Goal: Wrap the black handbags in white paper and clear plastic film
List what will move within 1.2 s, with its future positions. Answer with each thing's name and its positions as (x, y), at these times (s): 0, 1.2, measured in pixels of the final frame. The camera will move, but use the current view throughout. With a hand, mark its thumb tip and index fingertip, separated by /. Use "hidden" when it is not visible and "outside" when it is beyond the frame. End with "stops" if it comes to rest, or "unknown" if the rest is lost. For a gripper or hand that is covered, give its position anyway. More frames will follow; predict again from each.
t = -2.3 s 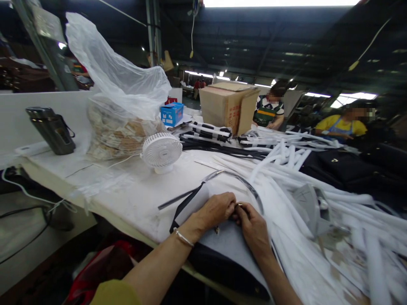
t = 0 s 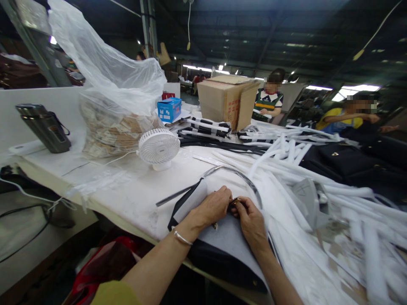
right hand: (236, 201)/(234, 201) (230, 207)/(229, 203)

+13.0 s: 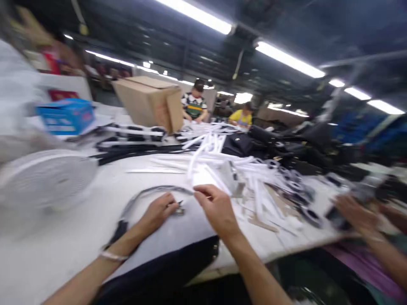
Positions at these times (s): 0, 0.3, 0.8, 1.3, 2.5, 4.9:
black handbag with metal clasp: (162, 246) (162, 253) (159, 255) (159, 256) (153, 244) hidden
white wrapping paper sheet: (175, 230) (162, 242) (157, 251) (157, 251) (149, 250) hidden
left hand: (190, 200)/(188, 200) (174, 205)/(171, 211) (166, 217)/(172, 211) (167, 223)/(172, 213) (172, 227)/(172, 218) unknown
right hand: (191, 195)/(189, 192) (177, 207)/(176, 200) (173, 216)/(171, 214) (175, 219)/(175, 226) (171, 218)/(176, 227) unknown

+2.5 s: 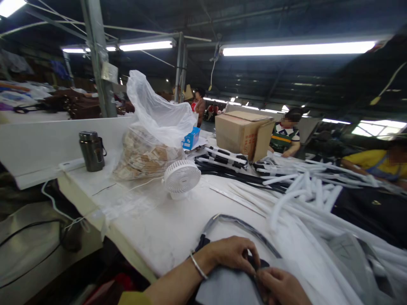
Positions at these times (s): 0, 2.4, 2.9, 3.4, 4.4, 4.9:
black handbag with metal clasp: (232, 284) hidden hidden outside stops
white wrapping paper sheet: (228, 288) hidden hidden (242, 299) (245, 303) (243, 304)

